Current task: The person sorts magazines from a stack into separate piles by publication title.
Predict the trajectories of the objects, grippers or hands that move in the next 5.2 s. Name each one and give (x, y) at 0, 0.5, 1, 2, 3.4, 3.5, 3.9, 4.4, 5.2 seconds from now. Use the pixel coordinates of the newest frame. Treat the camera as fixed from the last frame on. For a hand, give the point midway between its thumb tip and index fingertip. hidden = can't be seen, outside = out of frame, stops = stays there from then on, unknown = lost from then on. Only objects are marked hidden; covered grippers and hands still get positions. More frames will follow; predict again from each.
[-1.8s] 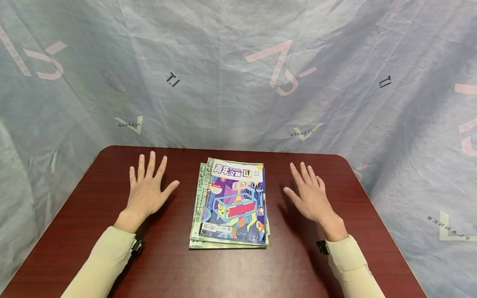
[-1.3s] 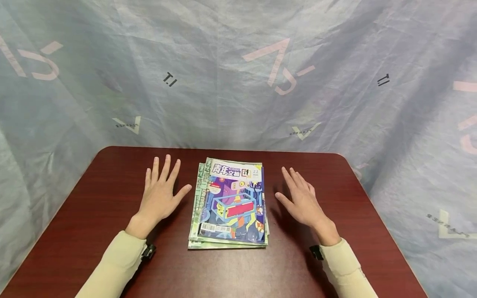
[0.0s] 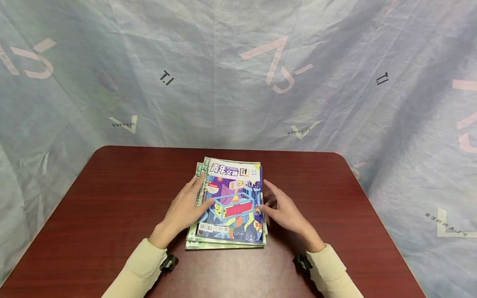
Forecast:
purple illustrated magazine: (231, 200) (231, 200) (232, 199) (239, 201) (245, 201) (245, 200) (249, 197) (262, 194) (290, 194)
left hand: (208, 187) (211, 189) (211, 187) (212, 190) (218, 196) (218, 195) (222, 194) (234, 189) (263, 191)
right hand: (262, 194) (261, 195) (260, 194) (264, 194) (267, 196) (267, 195) (271, 192) (284, 190) (314, 190)

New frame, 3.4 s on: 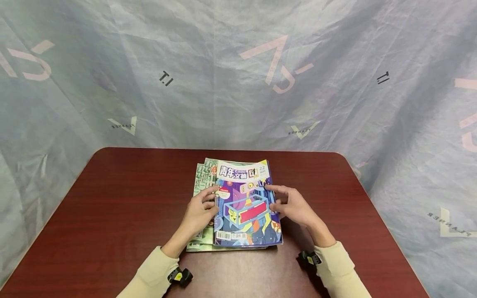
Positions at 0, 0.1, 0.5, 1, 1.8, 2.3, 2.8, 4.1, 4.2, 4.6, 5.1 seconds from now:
purple illustrated magazine: (246, 202) (246, 201) (250, 198) (263, 195) (291, 195) (307, 195) (316, 196) (313, 198) (313, 199) stops
left hand: (219, 197) (219, 196) (222, 195) (235, 190) (264, 192) (278, 191) (287, 192) (291, 197) stops
right hand: (268, 197) (268, 196) (272, 193) (286, 191) (315, 191) (331, 191) (339, 192) (337, 193) (336, 193) (337, 199) (337, 198)

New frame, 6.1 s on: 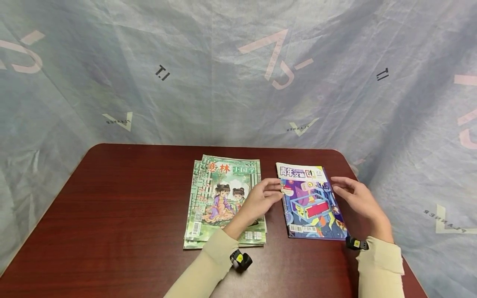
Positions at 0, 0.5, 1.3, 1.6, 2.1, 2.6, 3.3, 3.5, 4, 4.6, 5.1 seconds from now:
left hand: (283, 189) (259, 170) (221, 168) (211, 171) (200, 176) (201, 179) (203, 182) (206, 182) stops
right hand: (333, 184) (317, 176) (283, 179) (272, 185) (263, 191) (262, 193) (263, 195) (266, 193) stops

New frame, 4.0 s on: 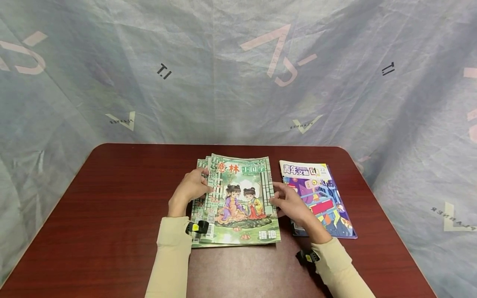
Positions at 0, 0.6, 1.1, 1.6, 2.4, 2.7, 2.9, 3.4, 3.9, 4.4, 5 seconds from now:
green illustrated magazine: (241, 197) (241, 198) (241, 198) (240, 197) (214, 203) (197, 206) (189, 207) (169, 206) (156, 199) (144, 204) (142, 202)
left hand: (212, 182) (211, 183) (211, 182) (212, 182) (182, 186) (165, 190) (157, 192) (139, 190) (125, 184) (115, 185) (110, 187)
right hand: (271, 191) (271, 191) (271, 191) (271, 189) (248, 192) (231, 195) (223, 195) (203, 194) (191, 187) (179, 195) (174, 197)

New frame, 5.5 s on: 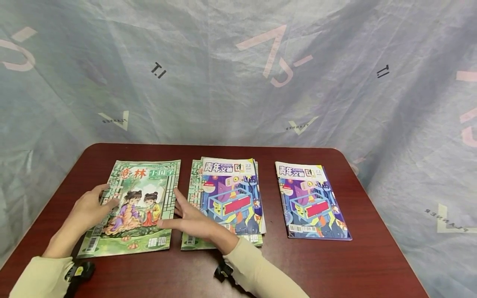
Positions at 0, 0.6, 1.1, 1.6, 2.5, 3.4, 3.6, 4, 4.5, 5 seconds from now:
left hand: (111, 192) (121, 190) (152, 183) (172, 178) (195, 186) (200, 189) (200, 191) (204, 194) (204, 193) (206, 196)
right hand: (167, 202) (170, 202) (182, 198) (209, 192) (252, 190) (262, 194) (261, 195) (261, 195) (259, 197) (258, 198)

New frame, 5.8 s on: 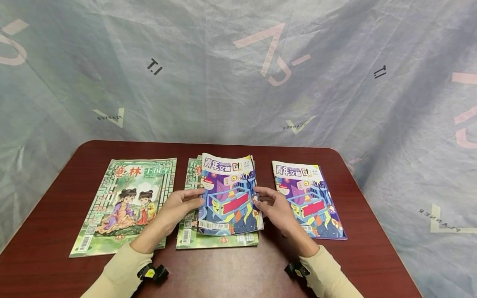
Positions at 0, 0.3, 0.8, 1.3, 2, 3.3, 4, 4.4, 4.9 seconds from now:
purple illustrated magazine: (229, 194) (230, 194) (235, 192) (242, 193) (270, 188) (312, 195) (313, 199) stops
left hand: (206, 196) (206, 195) (209, 196) (217, 200) (246, 197) (291, 206) stops
right hand: (255, 196) (257, 194) (262, 194) (267, 193) (295, 187) (335, 195) stops

